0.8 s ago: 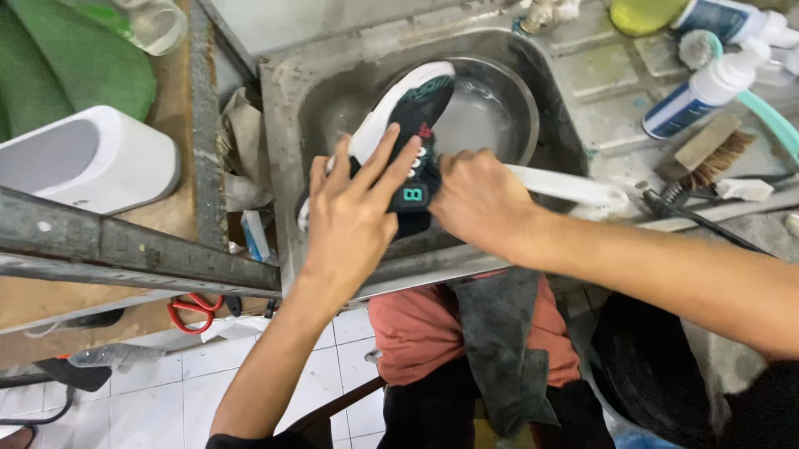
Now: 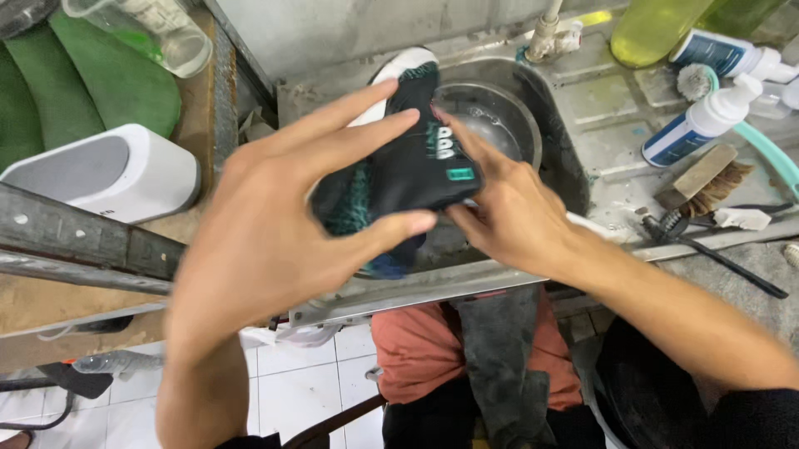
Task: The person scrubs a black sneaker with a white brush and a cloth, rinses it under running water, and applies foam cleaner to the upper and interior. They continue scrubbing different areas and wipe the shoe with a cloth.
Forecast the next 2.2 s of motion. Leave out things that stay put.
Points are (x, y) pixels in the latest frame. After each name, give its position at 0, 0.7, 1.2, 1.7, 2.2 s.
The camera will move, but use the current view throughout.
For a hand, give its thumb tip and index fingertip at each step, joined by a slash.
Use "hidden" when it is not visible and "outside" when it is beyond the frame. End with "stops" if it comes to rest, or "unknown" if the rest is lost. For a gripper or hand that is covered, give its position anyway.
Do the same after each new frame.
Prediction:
black sneaker: (397, 168) (331, 181) (368, 172) (372, 160) (374, 169)
white long-handled brush: (579, 222) (541, 228) (520, 232) (465, 259) (388, 231)
left hand: (428, 230)/(413, 121) (291, 224)/(260, 102) (340, 179)/(323, 143) (333, 127)/(344, 137) (313, 92)/(376, 117)
right hand: (455, 205)/(480, 217) (408, 253)/(397, 256) (434, 248)/(427, 247) (410, 248)/(383, 241) (403, 224)/(387, 226)

